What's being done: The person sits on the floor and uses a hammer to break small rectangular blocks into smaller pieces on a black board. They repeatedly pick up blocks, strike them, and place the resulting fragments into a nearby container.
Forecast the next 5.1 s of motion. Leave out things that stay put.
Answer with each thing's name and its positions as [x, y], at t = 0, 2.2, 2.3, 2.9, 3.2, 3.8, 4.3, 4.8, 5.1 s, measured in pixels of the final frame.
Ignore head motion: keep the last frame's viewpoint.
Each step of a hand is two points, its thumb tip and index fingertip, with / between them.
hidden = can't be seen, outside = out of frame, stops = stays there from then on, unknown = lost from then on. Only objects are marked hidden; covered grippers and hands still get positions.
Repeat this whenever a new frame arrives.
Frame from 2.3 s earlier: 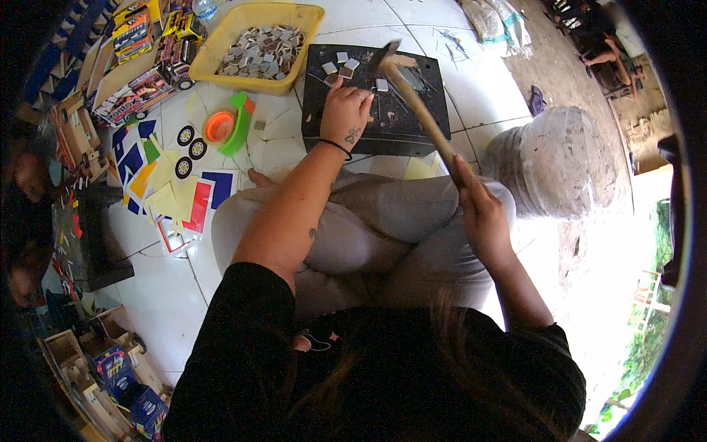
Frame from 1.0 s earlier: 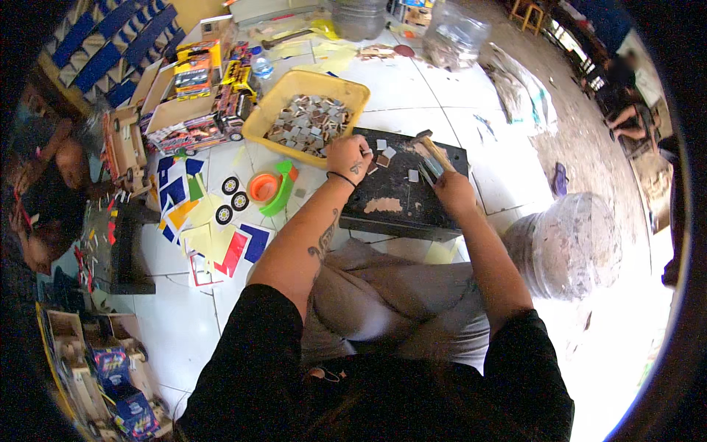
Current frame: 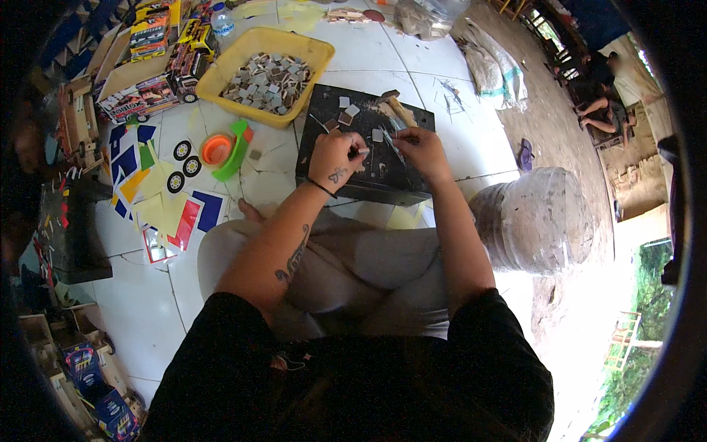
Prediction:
wooden-handled hammer: [418, 128] [439, 149] [439, 147] [419, 171] [411, 181] [417, 176] [449, 151] [417, 172] [438, 158]
right hand: [394, 140]/[396, 135] [454, 194]/[455, 164] [459, 201]/[459, 172] [448, 247]/[450, 210] [449, 247]/[450, 210] [448, 249]/[446, 213] [472, 214]/[473, 183] [451, 246]/[452, 209] [459, 226]/[463, 194]

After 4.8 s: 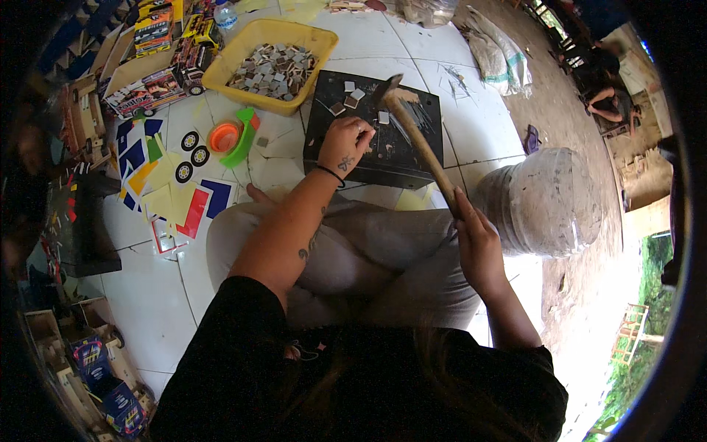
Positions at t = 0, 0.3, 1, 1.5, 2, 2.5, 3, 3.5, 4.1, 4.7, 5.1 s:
wooden-handled hammer: [423, 147] [442, 136] [444, 137] [398, 175] [393, 175] [399, 164] [432, 123] [432, 129] stops
small grey square block: [372, 130] [372, 131] [340, 113] [342, 116] [343, 114] [343, 113] [288, 92] hidden hidden hidden hidden
small brown square block: [351, 102] [351, 102] [351, 102] [351, 102] [351, 102] [351, 102] [351, 102] [350, 99] [354, 129] [365, 130] [365, 130]
left hand: [372, 131]/[366, 132] [372, 133]/[369, 133] [352, 140]/[342, 132] [341, 136]/[342, 130] [342, 134]/[343, 130] [340, 133]/[341, 129] [290, 90]/[283, 86] [350, 107]/[340, 95] [353, 137]/[346, 128] [364, 137]/[360, 130] [364, 138]/[358, 130]
right hand: [460, 224]/[460, 186] [467, 205]/[470, 171] [456, 183]/[450, 165] [421, 226]/[420, 189] [421, 221]/[419, 186] [426, 210]/[427, 178] [445, 160]/[449, 148] [397, 130]/[408, 127] [401, 131]/[407, 128] [378, 121]/[380, 121] [377, 124]/[381, 123]

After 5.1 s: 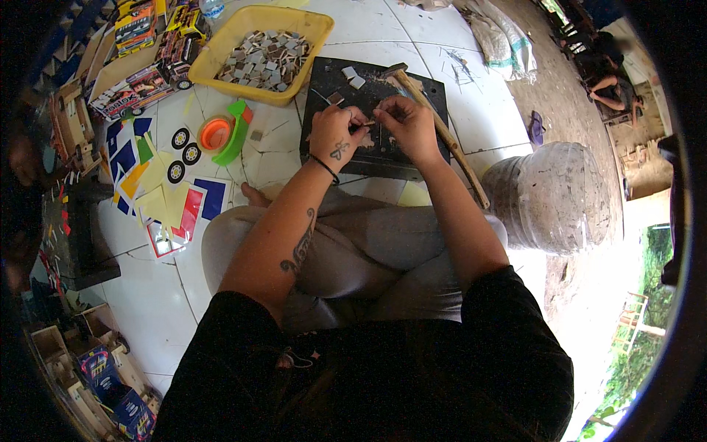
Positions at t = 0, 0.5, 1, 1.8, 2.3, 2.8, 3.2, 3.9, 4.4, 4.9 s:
wooden-handled hammer: [441, 127] [441, 127] [441, 127] [441, 127] [441, 127] [443, 131] [452, 137] [438, 158] [473, 134] [452, 132]
small brown square block: [367, 124] [367, 124] [365, 122] [366, 122] [366, 120] [372, 119] [372, 118] [371, 118] [371, 119] [384, 153]
thin metal pin: [374, 117] [372, 118] [381, 111] [372, 116] [370, 116] hidden hidden hidden hidden [383, 132]
left hand: [365, 129]/[358, 121] [366, 129]/[360, 121] [366, 129]/[363, 117] [366, 127]/[360, 119] [370, 127]/[364, 118] [374, 119]/[366, 119] [374, 118]/[366, 118] [372, 117]/[364, 117] [373, 116]/[367, 113] [383, 145]/[376, 148]
right hand: [379, 114]/[382, 113] [375, 116]/[377, 112] [383, 107]/[384, 104] [377, 115]/[379, 108] [375, 117]/[374, 109] [460, 175]/[458, 143] [477, 216]/[478, 187] [459, 251]/[464, 213] [484, 199]/[492, 172] [450, 146]/[463, 125]

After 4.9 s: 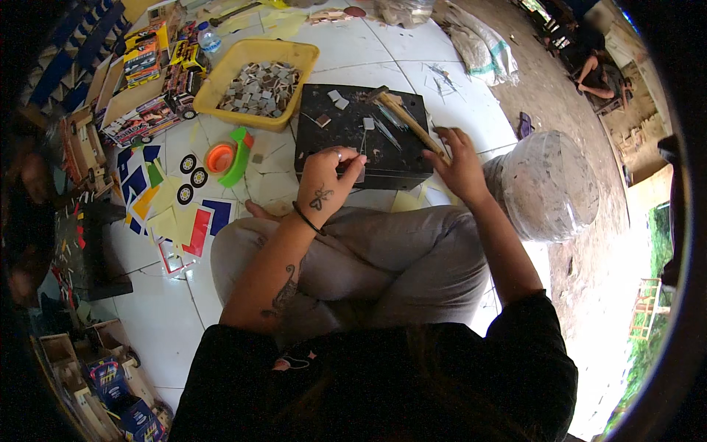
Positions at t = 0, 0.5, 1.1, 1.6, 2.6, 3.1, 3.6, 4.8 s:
wooden-handled hammer: [426, 137] [431, 142] [431, 142] [424, 139] [395, 169] [397, 166] [408, 151] [422, 134]
small brown square block: [362, 160] [360, 154] [372, 155] [337, 132] [340, 134] [341, 135] [340, 135] hidden
small grey square block: [334, 95] [334, 95] [334, 95] [334, 95] [334, 95] [334, 95] [334, 95] [330, 114]
thin metal pin: [363, 144] [364, 145] [376, 147] [339, 120] hidden hidden hidden hidden
left hand: [364, 155]/[359, 159] [363, 153]/[366, 165] [370, 156]/[371, 162] [338, 136]/[337, 132] [343, 138]/[339, 136] [343, 140]/[339, 137] [343, 138]/[338, 135] [332, 116]/[328, 114]
right hand: [429, 151]/[439, 130] [369, 137]/[367, 144] [378, 137]/[379, 146] [436, 172]/[442, 151] [437, 228]/[431, 189] [436, 225]/[432, 188] [439, 206]/[437, 175] [390, 136]/[396, 133]

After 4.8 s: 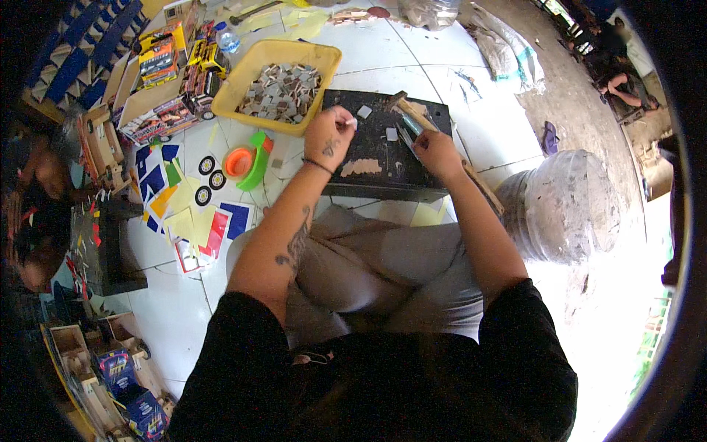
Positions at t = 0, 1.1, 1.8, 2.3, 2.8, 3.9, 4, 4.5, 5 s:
wooden-handled hammer: [445, 147] [445, 147] [445, 147] [445, 147] [442, 156] [462, 157] [464, 150] [419, 188] [462, 152]
small grey square block: [351, 123] [374, 153] stops
left hand: [354, 124]/[350, 122] [374, 159]/[370, 151] [375, 158]/[369, 151] [377, 151]/[373, 147] stops
right hand: [413, 146]/[419, 144] [386, 141]/[387, 138] [382, 147]/[384, 144] [401, 143]/[400, 124] [473, 205]/[469, 185] [480, 210]/[479, 188] [484, 202]/[484, 181] [465, 235]/[458, 199] [479, 188]/[480, 169]

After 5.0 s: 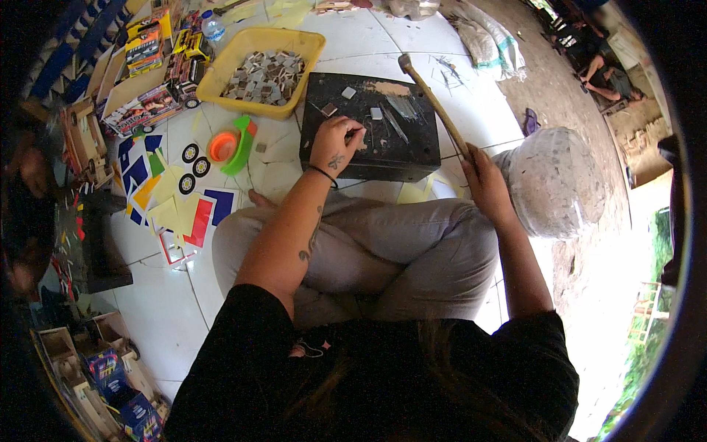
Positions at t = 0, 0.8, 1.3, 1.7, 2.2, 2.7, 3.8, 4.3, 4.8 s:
wooden-handled hammer: [447, 123] [430, 121] [430, 121] [430, 121] [430, 121] [430, 121] [421, 143] [409, 156] [417, 142]
small grey square block: [348, 93] [349, 96] [330, 120] [356, 134] stops
thin metal pin: hidden hidden hidden [382, 109] [361, 127] [359, 127] hidden hidden hidden
left hand: [362, 130]/[358, 128] [351, 101]/[343, 88] [332, 123]/[322, 116] [352, 139]/[351, 129] [354, 136]/[350, 129] [355, 140]/[350, 128] [360, 128]/[356, 129] stops
right hand: [464, 164]/[464, 145] [371, 144]/[370, 138] [378, 138]/[375, 131] [378, 118]/[379, 112] [363, 125]/[367, 123] [363, 125]/[366, 124] [457, 197]/[457, 171] [448, 209]/[447, 183] [451, 209]/[452, 180]

